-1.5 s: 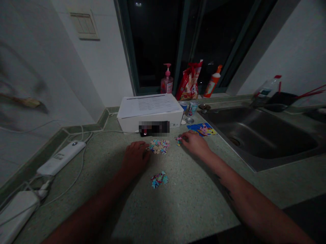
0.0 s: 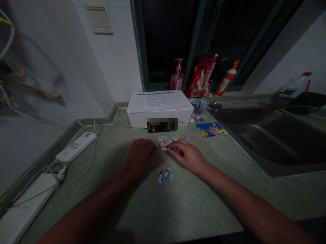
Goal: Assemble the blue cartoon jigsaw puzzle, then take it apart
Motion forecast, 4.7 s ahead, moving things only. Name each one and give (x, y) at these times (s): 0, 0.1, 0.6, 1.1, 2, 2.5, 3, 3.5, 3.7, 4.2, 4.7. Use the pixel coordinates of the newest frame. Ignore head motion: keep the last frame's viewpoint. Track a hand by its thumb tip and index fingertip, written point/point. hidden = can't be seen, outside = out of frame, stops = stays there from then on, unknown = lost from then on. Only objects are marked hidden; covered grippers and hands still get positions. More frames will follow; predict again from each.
small jigsaw piece: (169, 149) (165, 151) (168, 149) (188, 135) hidden hidden hidden hidden hidden hidden hidden
small jigsaw piece: hidden hidden hidden hidden hidden (165, 152) (166, 152) (166, 151) (166, 152) (174, 142) (187, 138)
left hand: (153, 148)/(155, 149) (157, 152)/(160, 152) (156, 150)/(160, 145) (155, 147)/(155, 145) (153, 145)/(153, 147) (164, 154)/(165, 154) (164, 154)/(163, 155) (162, 153)/(161, 155) (161, 152)/(161, 156) (158, 149)/(159, 150) (157, 149)/(158, 146)
right hand: (172, 151)/(168, 149) (169, 155)/(166, 150) (172, 152)/(169, 149) (190, 135)/(190, 135) (173, 151)/(171, 152) (169, 155)/(168, 155) (170, 156)/(168, 155) (170, 154)/(167, 149) (170, 154)/(166, 149) (178, 143)/(175, 141) (190, 138)/(189, 138)

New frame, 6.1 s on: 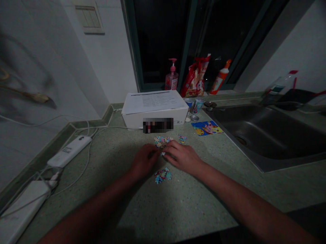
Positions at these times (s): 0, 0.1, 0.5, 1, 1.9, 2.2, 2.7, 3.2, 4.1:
small jigsaw piece: (163, 154) (163, 154) (184, 136) (179, 138) hidden hidden hidden hidden hidden
small jigsaw piece: hidden hidden hidden hidden (163, 156) (165, 157) (165, 160) (168, 170) hidden
left hand: (158, 152)/(160, 154) (158, 152)/(160, 153) (154, 150)/(155, 148) (155, 150)/(155, 148) (159, 156)/(160, 157) (160, 157)/(161, 159) (161, 160)/(163, 160) (153, 150)/(155, 145) (154, 147)/(155, 149)
right hand: (165, 156)/(162, 153) (165, 157)/(163, 153) (186, 137)/(186, 136) (181, 140)/(181, 139) (165, 156)/(165, 157) (167, 158)/(166, 158) (166, 160)/(166, 160) (174, 171)/(168, 172) (168, 157)/(165, 156)

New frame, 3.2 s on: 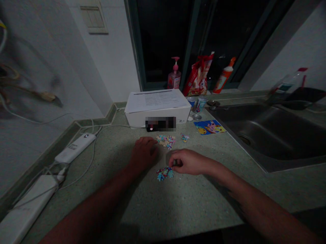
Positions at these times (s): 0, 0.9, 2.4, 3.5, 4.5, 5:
left hand: (155, 148)/(157, 143) (156, 145)/(158, 148) (159, 152)/(162, 149) (160, 152)/(163, 146) (156, 151)/(162, 144) (158, 150)/(161, 145)
right hand: (176, 169)/(170, 170) (170, 155)/(167, 154) (171, 159)/(169, 158) (169, 152)/(168, 149) (173, 142)/(170, 138) (172, 145)/(170, 143)

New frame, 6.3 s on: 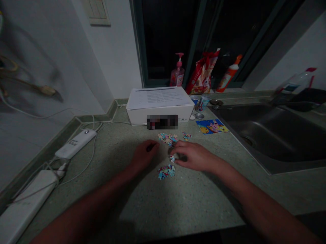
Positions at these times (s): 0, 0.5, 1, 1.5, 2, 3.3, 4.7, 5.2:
small jigsaw piece: (172, 159) (171, 163) (171, 164) (175, 168) stops
small jigsaw piece: hidden hidden hidden hidden hidden hidden (163, 150) (170, 169)
left hand: (158, 145)/(159, 147) (157, 146)/(159, 146) (169, 163)/(171, 163) (172, 169)/(172, 170) (164, 152)/(163, 148) (164, 160)/(167, 162) (160, 152)/(162, 150) (167, 170)/(170, 172)
right hand: (177, 160)/(171, 156) (176, 161)/(171, 160) (176, 143)/(174, 139) (178, 143)/(175, 142) (170, 148)/(169, 149) (176, 143)/(174, 141) (174, 145)/(170, 141) (175, 142)/(174, 139)

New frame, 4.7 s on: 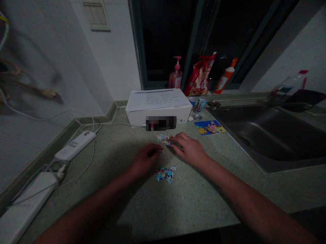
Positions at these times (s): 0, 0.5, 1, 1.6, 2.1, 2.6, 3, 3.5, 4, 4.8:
small jigsaw piece: (162, 151) (168, 170) hidden hidden hidden hidden hidden hidden hidden hidden
small jigsaw piece: hidden hidden (174, 142) (187, 137) hidden hidden hidden hidden hidden hidden
small jigsaw piece: hidden hidden hidden hidden hidden (168, 141) (163, 149) (162, 152) (167, 149) hidden
left hand: (159, 153)/(161, 151) (166, 171)/(169, 173) (164, 163)/(166, 165) (159, 157)/(162, 157) (157, 154)/(160, 153) (158, 154)/(161, 153) (161, 150)/(160, 152) (161, 150)/(160, 153) (157, 149)/(158, 148) (154, 147)/(156, 146)
right hand: (173, 146)/(169, 142) (174, 143)/(172, 140) (176, 144)/(174, 144) (191, 138)/(190, 140) (169, 143)/(167, 139) (170, 141)/(168, 142) (165, 148)/(165, 150) (163, 154)/(160, 150) (168, 152)/(164, 149) (170, 146)/(168, 142)

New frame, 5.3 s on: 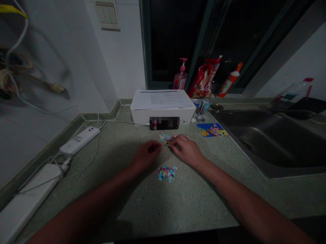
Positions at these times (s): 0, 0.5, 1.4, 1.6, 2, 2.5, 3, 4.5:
small jigsaw piece: (166, 145) (165, 149) (169, 171) hidden hidden hidden hidden hidden
small jigsaw piece: hidden hidden hidden (171, 141) (169, 143) (164, 149) (178, 137) hidden
left hand: (160, 148)/(161, 147) (164, 152)/(162, 152) (166, 171)/(170, 173) (167, 170)/(170, 171) (163, 151)/(163, 148) (161, 148)/(161, 151) (159, 146)/(160, 146) (160, 147)/(161, 148)
right hand: (172, 146)/(171, 146) (168, 150)/(166, 150) (172, 144)/(171, 142) (171, 143)/(172, 143) (172, 142)/(170, 144) (166, 152)/(162, 146) (180, 139)/(178, 136) (174, 141)/(172, 142)

